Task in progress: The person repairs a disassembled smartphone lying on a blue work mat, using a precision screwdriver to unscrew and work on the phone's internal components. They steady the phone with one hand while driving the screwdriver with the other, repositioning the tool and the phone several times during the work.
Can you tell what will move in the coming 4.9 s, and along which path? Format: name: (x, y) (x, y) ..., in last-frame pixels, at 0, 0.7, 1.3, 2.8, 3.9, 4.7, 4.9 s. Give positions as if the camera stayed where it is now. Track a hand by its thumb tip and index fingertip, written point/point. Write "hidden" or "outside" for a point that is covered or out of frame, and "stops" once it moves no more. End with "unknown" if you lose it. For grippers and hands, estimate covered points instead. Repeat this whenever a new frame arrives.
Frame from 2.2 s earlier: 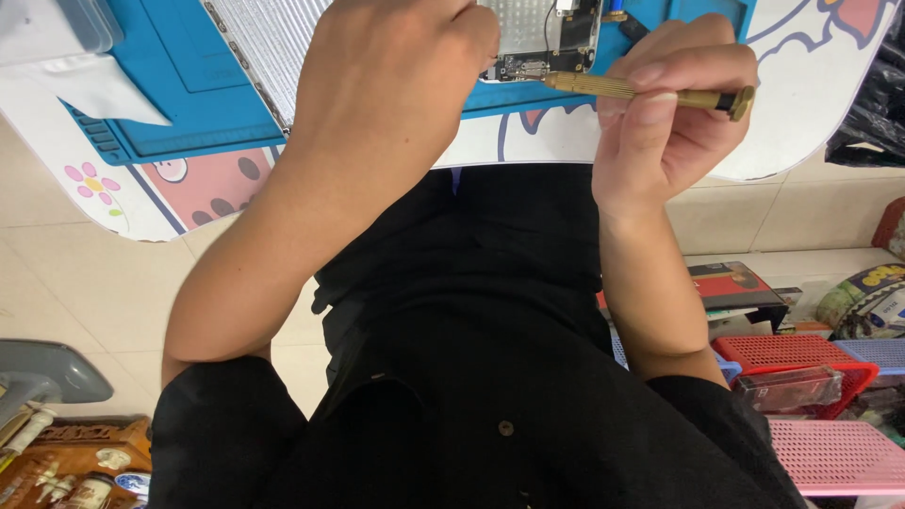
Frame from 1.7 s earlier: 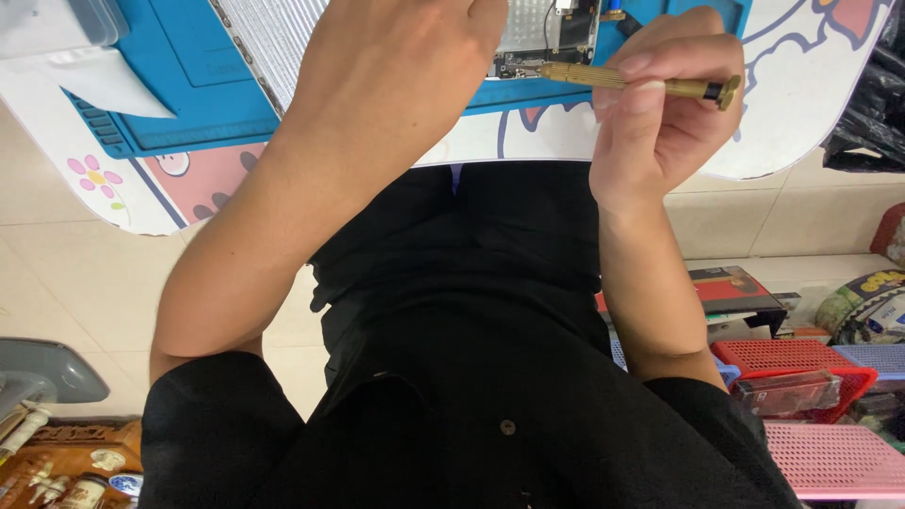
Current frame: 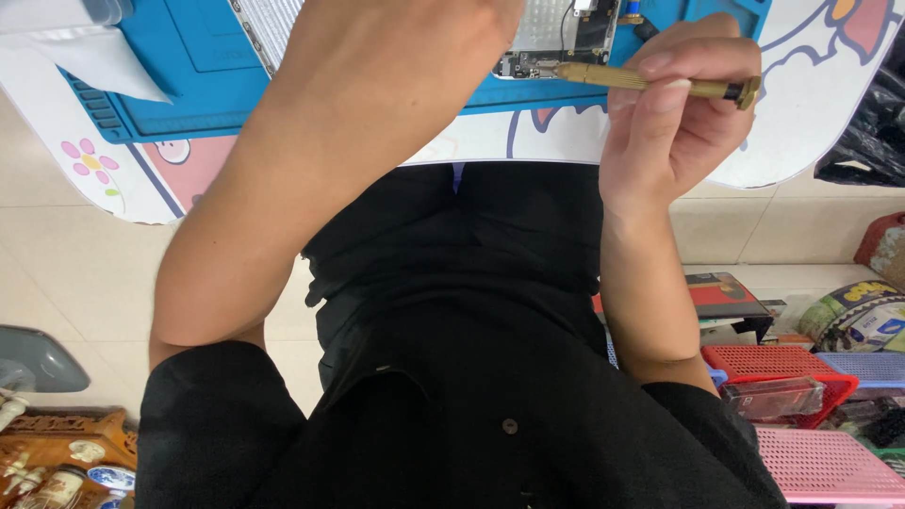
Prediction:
gold precision screwdriver: (643, 81) (592, 65) (553, 101) (632, 95) (687, 86) (672, 84) (663, 82)
left hand: (459, 3)/(463, 4) (466, 135)/(465, 118) (438, 158)/(425, 151) (452, 129)/(454, 87) (528, 146)/(521, 84) (541, 163)/(515, 78) (539, 164)/(517, 76)
right hand: (669, 84)/(661, 68) (635, 77)/(609, 50) (587, 114)/(569, 82) (703, 107)/(654, 80) (726, 108)/(696, 74) (690, 95)/(666, 73) (671, 78)/(660, 72)

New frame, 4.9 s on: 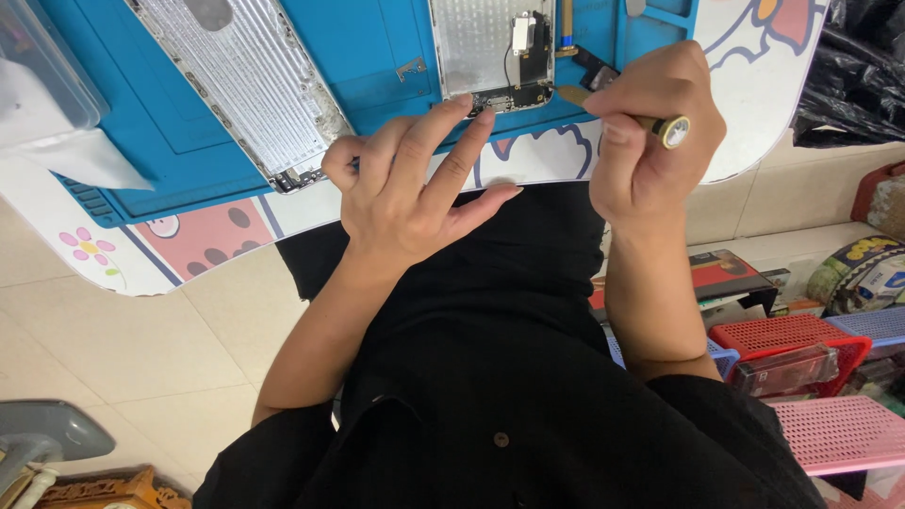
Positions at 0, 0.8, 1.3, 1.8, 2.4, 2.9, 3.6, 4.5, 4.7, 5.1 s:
gold precision screwdriver: (614, 109) (580, 109) hidden hidden (579, 110) (577, 107) (573, 103) (626, 101) (559, 141) (498, 164)
left hand: (514, 190)/(479, 115) (506, 190)/(473, 117) (502, 191)/(472, 122) (503, 195)/(473, 125) (505, 195)/(475, 125) (505, 193)/(471, 124) (503, 194)/(472, 123) (506, 198)/(473, 130) (466, 234)/(451, 206) (404, 198)/(382, 155)
right hand: (620, 107)/(611, 98) (535, 106)/(577, 97) (551, 112)/(549, 103) (561, 124)/(573, 78) (561, 121)/(573, 68) (563, 116)/(561, 53) (547, 108)/(567, 30) (627, 99)/(627, 89) (554, 121)/(554, 120) (485, 151)/(499, 148)

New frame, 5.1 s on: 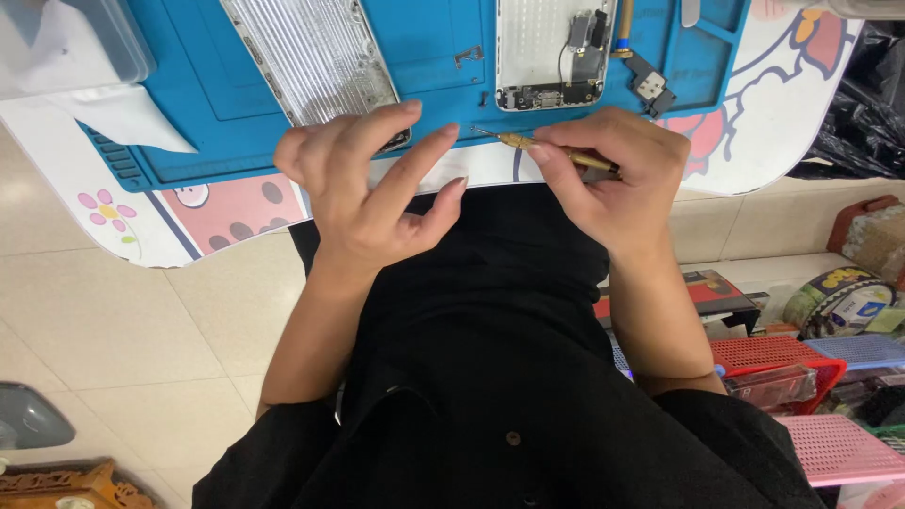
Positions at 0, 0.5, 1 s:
left hand: (461, 177)/(449, 130) (467, 176)/(467, 121) (467, 174)/(469, 127)

